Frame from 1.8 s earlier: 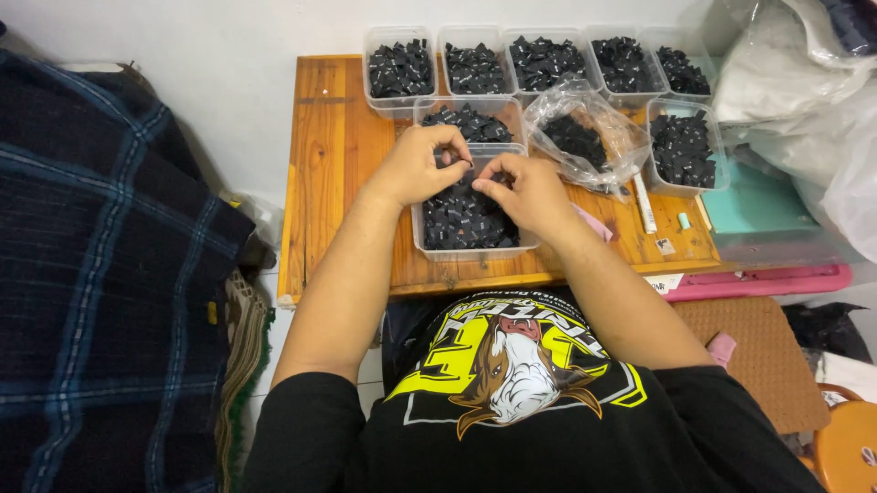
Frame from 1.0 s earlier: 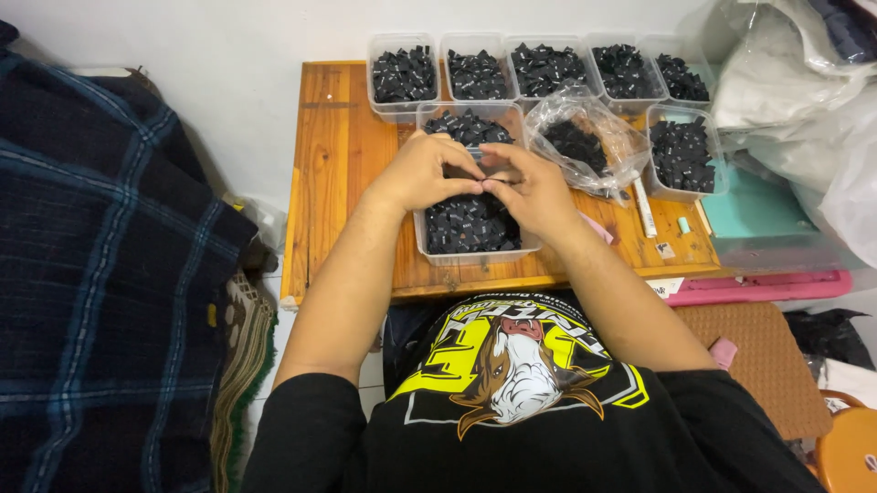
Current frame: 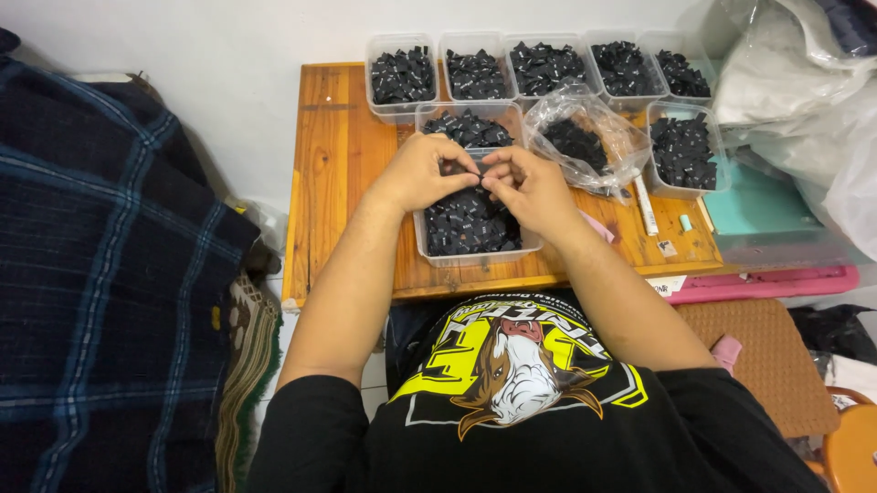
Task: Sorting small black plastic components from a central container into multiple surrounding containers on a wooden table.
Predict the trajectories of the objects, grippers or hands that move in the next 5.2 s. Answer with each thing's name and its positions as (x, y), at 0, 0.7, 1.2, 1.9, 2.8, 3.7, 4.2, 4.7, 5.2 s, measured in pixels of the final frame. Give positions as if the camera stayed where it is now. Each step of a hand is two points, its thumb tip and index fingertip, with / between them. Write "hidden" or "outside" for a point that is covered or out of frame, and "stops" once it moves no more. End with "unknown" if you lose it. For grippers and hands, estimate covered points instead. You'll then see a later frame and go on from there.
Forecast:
small black plastic piece: (481, 175) (467, 147) hidden hidden hidden hidden hidden hidden hidden
small black plastic piece: hidden hidden hidden (480, 178) (478, 167) (476, 164) (481, 174) (454, 132) hidden
left hand: (479, 179)/(478, 171) (468, 152)/(469, 142) (464, 162)/(455, 119) (476, 182)/(481, 169) (477, 177)/(474, 161) (466, 168)/(476, 161) (476, 180)/(483, 178) (454, 136)/(456, 128) (435, 134)/(432, 117)
right hand: (489, 182)/(487, 163) (478, 202)/(479, 183) (486, 223)/(484, 207) (479, 191)/(489, 188) (478, 191)/(480, 159) (489, 181)/(491, 175) (488, 178)/(488, 174) (474, 208)/(475, 193) (479, 224)/(478, 203)

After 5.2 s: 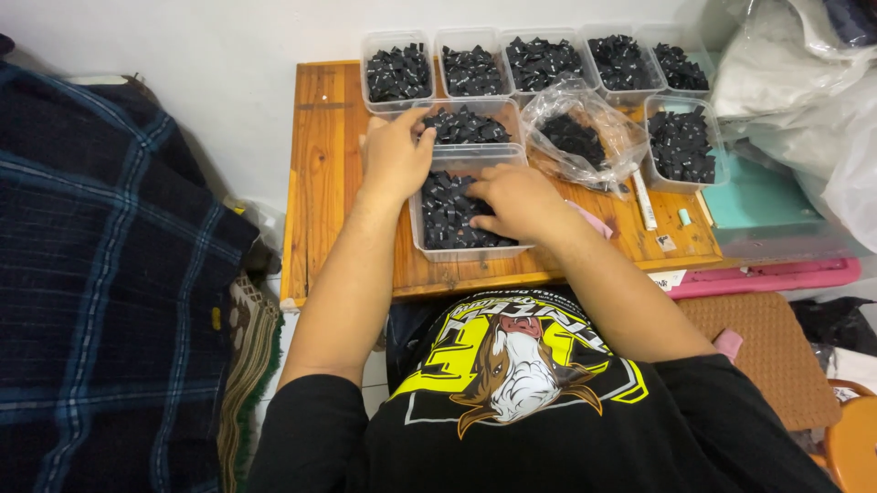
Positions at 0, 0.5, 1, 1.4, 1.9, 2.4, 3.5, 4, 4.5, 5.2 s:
small black plastic piece: hidden (478, 174) (474, 171) (465, 158) (468, 163) (478, 176) (443, 133) hidden hidden hidden
left hand: (431, 132)/(428, 115) (475, 170)/(472, 159) (474, 176)/(473, 165) (466, 164)/(465, 156) (461, 164)/(467, 159) (476, 178)/(478, 171) (443, 139)/(444, 134) (426, 133)/(432, 111) (450, 158)/(459, 153) (472, 191)/(477, 181)
right hand: (477, 222)/(476, 200) (477, 185)/(477, 178) (478, 179)/(480, 171) (477, 180)/(478, 174) (479, 174)/(475, 167) (474, 187)/(474, 141) (468, 221)/(464, 193) (478, 225)/(482, 220) (483, 208)/(485, 197) (483, 190)/(485, 176)

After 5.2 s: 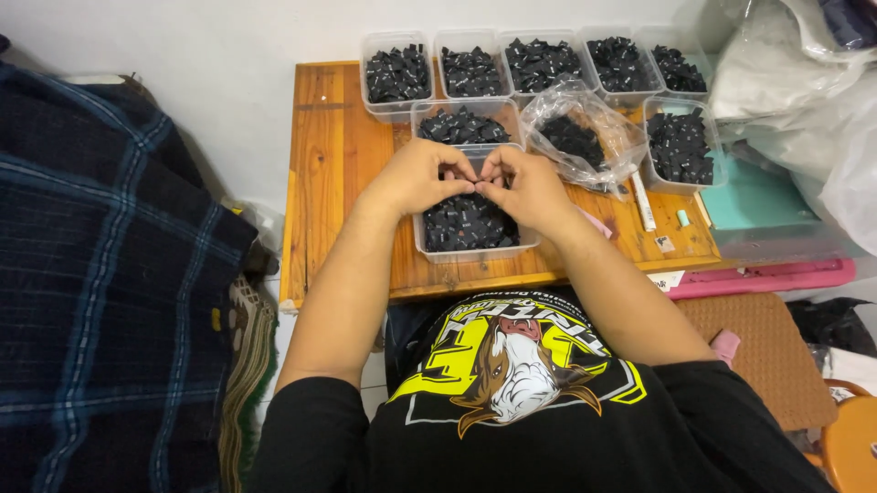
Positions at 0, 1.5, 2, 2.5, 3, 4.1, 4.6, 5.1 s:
small black plastic piece: (478, 182) (478, 167) (478, 165) (474, 182) (469, 164) hidden hidden hidden
left hand: (470, 191)/(475, 181) (466, 172)/(473, 165) (464, 173)/(472, 165) (471, 192)/(473, 175) (465, 170)/(473, 161) stops
right hand: (481, 190)/(483, 177) (483, 172)/(485, 168) (485, 168)/(486, 166) (478, 183)/(483, 177) (474, 199)/(478, 185) stops

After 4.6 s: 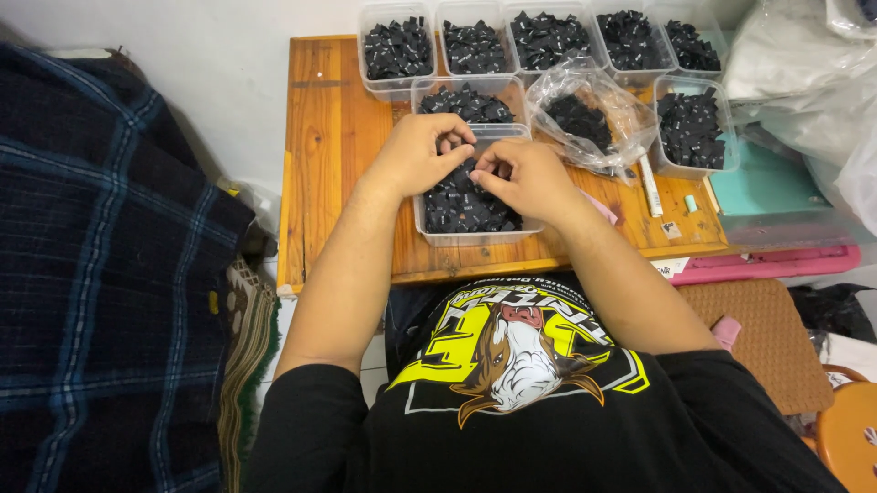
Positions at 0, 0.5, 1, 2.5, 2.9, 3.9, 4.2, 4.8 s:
left hand: (468, 150)/(474, 143) (469, 150)/(475, 143) (467, 150)/(475, 145) (467, 151)/(475, 144) (468, 150)/(475, 146) (465, 155)/(473, 148) (463, 156)/(472, 154) (469, 167)/(476, 165)

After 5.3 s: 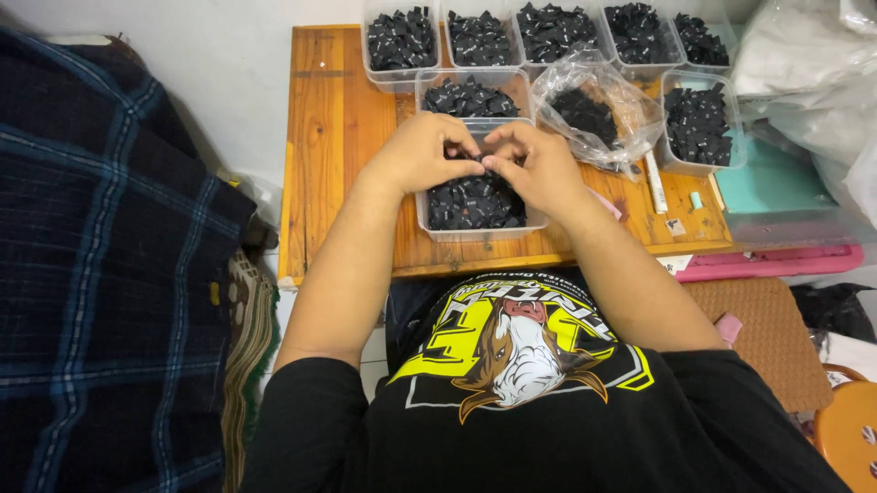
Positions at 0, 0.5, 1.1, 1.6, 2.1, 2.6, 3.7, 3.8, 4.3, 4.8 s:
small black plastic piece: (482, 162) (479, 156) (482, 153) (466, 118) hidden hidden hidden hidden hidden hidden
left hand: (482, 170)/(481, 159) (474, 163)/(480, 152) (476, 155)/(483, 148) (461, 124)/(465, 114) (434, 100)/(441, 108) (467, 117)/(472, 116) (468, 142)/(473, 131) (467, 142)/(472, 132) (466, 150)/(476, 141) (476, 157)/(479, 146)
right hand: (488, 162)/(486, 141) (484, 161)/(480, 147) (482, 163)/(482, 158) (471, 202)/(478, 171) (480, 190)/(482, 187) (480, 179)/(479, 174) (488, 162)/(481, 138) stops

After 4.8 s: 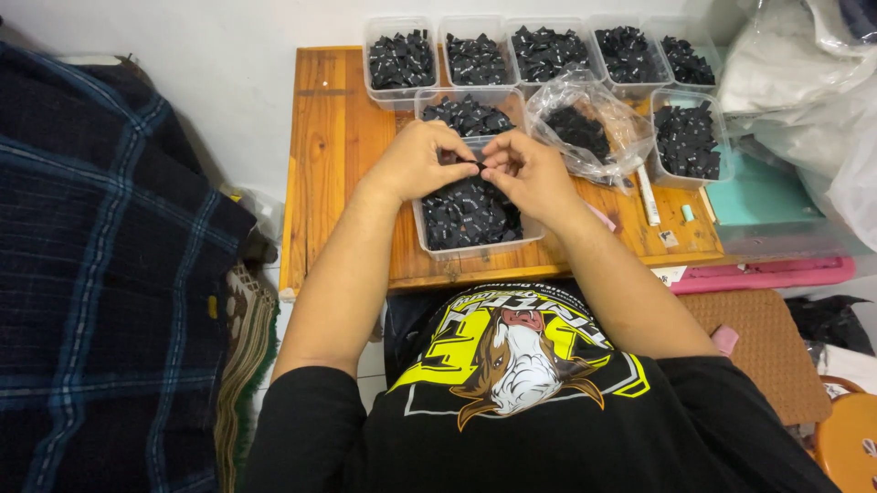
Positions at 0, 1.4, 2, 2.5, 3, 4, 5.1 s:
small black plastic piece: (480, 166) (447, 118) hidden hidden hidden hidden hidden
small black plastic piece: hidden hidden (472, 175) (477, 165) (479, 165) (481, 157) (471, 151)
left hand: (475, 170)/(477, 160) (441, 119)/(452, 116) (475, 160)/(472, 149) (474, 172)/(475, 159) (477, 167)/(478, 161) (471, 160)/(472, 152) (463, 152)/(474, 148)
right hand: (486, 174)/(485, 151) (482, 210)/(481, 205) (477, 183)/(473, 177) (485, 174)/(481, 163) (483, 173)/(479, 165) (481, 166)/(485, 161) (473, 183)/(481, 180)

